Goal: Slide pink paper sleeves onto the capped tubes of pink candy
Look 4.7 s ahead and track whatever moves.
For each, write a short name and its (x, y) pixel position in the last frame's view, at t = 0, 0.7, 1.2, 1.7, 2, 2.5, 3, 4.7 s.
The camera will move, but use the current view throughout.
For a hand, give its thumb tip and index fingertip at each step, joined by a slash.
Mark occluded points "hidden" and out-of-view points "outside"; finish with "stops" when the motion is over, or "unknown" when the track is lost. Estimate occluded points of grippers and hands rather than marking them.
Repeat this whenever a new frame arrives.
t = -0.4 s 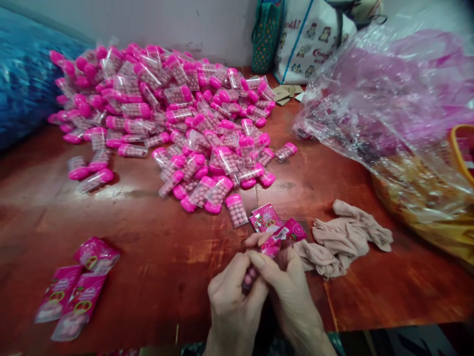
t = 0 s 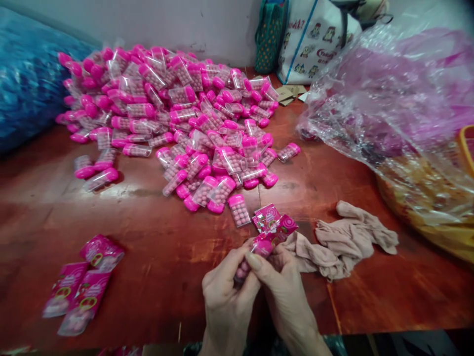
pink-capped candy tube: (250, 261) (276, 278) (260, 274) (256, 276) (253, 271) (244, 261) (247, 268) (242, 254)
pink printed sleeve: (276, 235) (264, 230) (254, 231) (251, 233) (252, 231) (235, 231) (236, 241) (229, 241)
left hand: (256, 261)/(257, 249) (258, 265)/(266, 257) (244, 255)/(252, 265) (240, 262)/(248, 274) (236, 254)/(244, 257) (236, 238)/(245, 233) (238, 255)/(247, 244) (244, 247)/(257, 237)
right hand: (248, 255)/(251, 251) (274, 247)/(269, 278) (258, 249)/(259, 284) (255, 252)/(249, 274) (250, 254)/(244, 273) (235, 272)/(232, 287) (242, 276)/(245, 298) (248, 280)/(246, 253)

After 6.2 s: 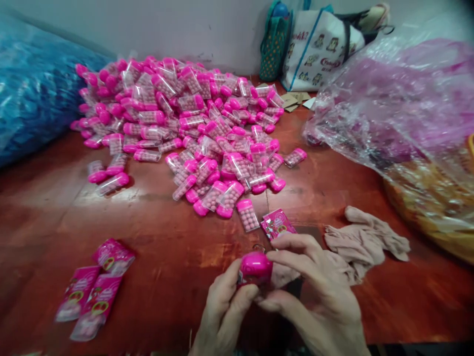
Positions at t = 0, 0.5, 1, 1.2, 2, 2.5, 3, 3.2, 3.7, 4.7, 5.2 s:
pink-capped candy tube: (254, 270) (270, 266) (268, 257) (268, 256) (263, 260) (260, 264) (262, 265) (265, 257) (267, 255) (264, 257) (264, 261)
pink printed sleeve: (253, 272) (270, 266) (268, 257) (268, 256) (263, 260) (260, 264) (262, 265) (265, 257) (267, 255) (264, 257) (264, 261)
left hand: (251, 285)/(250, 260) (256, 282)/(259, 255) (259, 276)/(256, 261) (257, 276)/(252, 259) (249, 274)/(247, 262) (248, 263)/(250, 267) (252, 277)/(247, 265) (246, 267)/(247, 260) (252, 261)/(261, 257) (252, 270)/(258, 257) (260, 278)/(263, 267)
right hand: (265, 288)/(268, 262) (277, 251)/(278, 242) (275, 244)/(278, 238) (274, 242)/(276, 235) (267, 249)/(272, 242) (265, 257)/(267, 245) (267, 256)/(269, 246) (271, 245)/(274, 238) (272, 247)/(273, 239) (271, 246)/(274, 239) (272, 250)/(276, 241)

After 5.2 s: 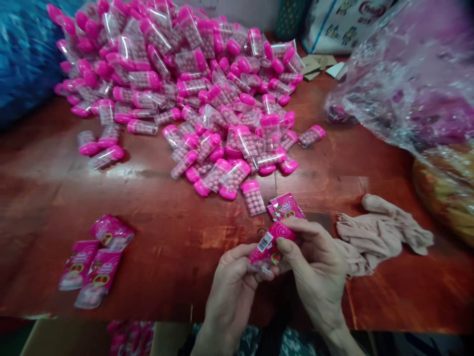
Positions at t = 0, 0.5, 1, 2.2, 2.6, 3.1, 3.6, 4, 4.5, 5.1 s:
pink-capped candy tube: (270, 248) (286, 251) (290, 249) (250, 238) (253, 238) (240, 241) (239, 236) (245, 237) stops
pink printed sleeve: (270, 248) (286, 251) (290, 249) (250, 238) (253, 238) (240, 241) (239, 236) (245, 237) stops
left hand: (264, 265)/(268, 254) (275, 260)/(276, 254) (275, 249)/(284, 259) (253, 230)/(252, 231) (256, 230)/(254, 233) (250, 235)/(243, 237) (244, 230)/(240, 240) (249, 231)/(248, 237) (251, 230)/(251, 237) (248, 231)/(249, 240)
right hand: (280, 237)/(286, 228) (291, 237)/(296, 227) (300, 235)/(302, 227) (278, 258)/(264, 251) (278, 253)/(261, 252) (275, 267)/(252, 260) (270, 248)/(260, 254) (268, 254)/(257, 256) (270, 254)/(262, 268) (277, 250)/(263, 254)

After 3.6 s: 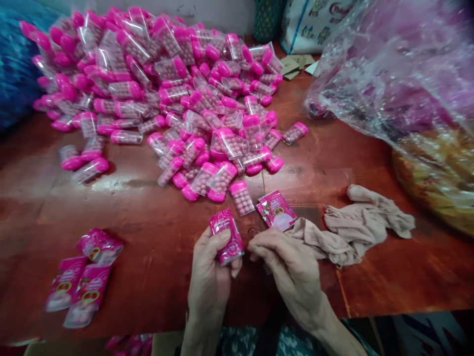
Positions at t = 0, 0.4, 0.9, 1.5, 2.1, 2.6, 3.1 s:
pink-capped candy tube: (227, 237) (233, 238) (238, 238) (235, 239) (229, 239) (227, 234) (232, 234)
pink printed sleeve: (227, 237) (233, 238) (238, 238) (235, 239) (229, 239) (227, 234) (232, 234)
left hand: (231, 231)/(228, 241) (237, 232)/(237, 237) (239, 230)/(240, 237) (236, 232)/(237, 241) (233, 233)/(235, 239) (233, 229)/(237, 240) (242, 239)/(239, 235)
right hand: (257, 246)/(246, 253) (254, 253)/(243, 255) (257, 253)/(249, 267) (264, 248)/(251, 253) (260, 253)/(243, 258) (279, 230)/(267, 233) (249, 249)/(251, 245)

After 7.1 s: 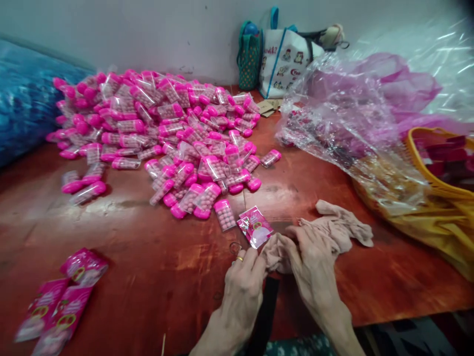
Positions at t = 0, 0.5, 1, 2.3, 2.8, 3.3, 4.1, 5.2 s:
pink printed sleeve: (255, 226) (255, 228) (266, 218) (237, 247) (231, 241) (228, 259) (175, 251) (175, 246)
pink-capped candy tube: (225, 215) (225, 215) (225, 215) (225, 215) (225, 215) (225, 215) (221, 214) (207, 253)
left hand: (265, 263)/(273, 271) (256, 259)/(258, 261) (252, 250)/(258, 238) (239, 231)/(235, 230) (236, 234)/(224, 225) (220, 237)/(223, 251) (156, 229)/(161, 236) (154, 231)/(157, 238)
right hand: (282, 234)/(283, 238) (268, 226)/(266, 231) (277, 225)/(266, 221) (245, 246)/(245, 253) (249, 245)/(249, 264) (241, 249)/(249, 276) (228, 230)/(222, 216) (197, 260)/(193, 253)

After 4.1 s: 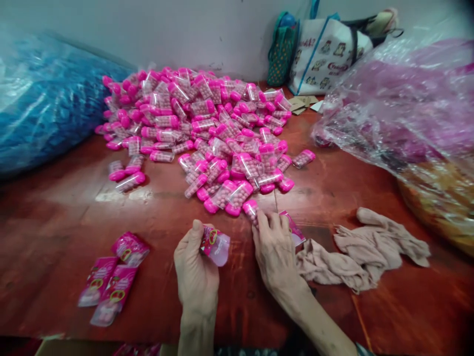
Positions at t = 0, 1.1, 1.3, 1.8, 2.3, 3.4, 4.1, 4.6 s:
pink printed sleeve: (214, 244) (214, 238) (215, 241) (218, 242) (223, 241) (221, 217) (228, 219) (236, 223)
pink printed sleeve: (293, 229) (284, 226) stops
pink-capped candy tube: (253, 212) (247, 248) (245, 251) (247, 255) (249, 250) (252, 242) (254, 244) (257, 247)
left hand: (199, 221)/(203, 228) (197, 223)/(200, 230) (200, 223)/(203, 230) (204, 223)/(206, 230) (211, 222)/(211, 230) (233, 229)/(236, 218) (238, 232)/(249, 229) (247, 236)/(258, 234)
right hand: (262, 229)/(256, 215) (242, 256)/(235, 248) (241, 260)/(232, 253) (243, 262)/(233, 251) (248, 257)/(240, 243) (250, 251)/(245, 242) (250, 252)/(246, 242) (252, 255)/(246, 247)

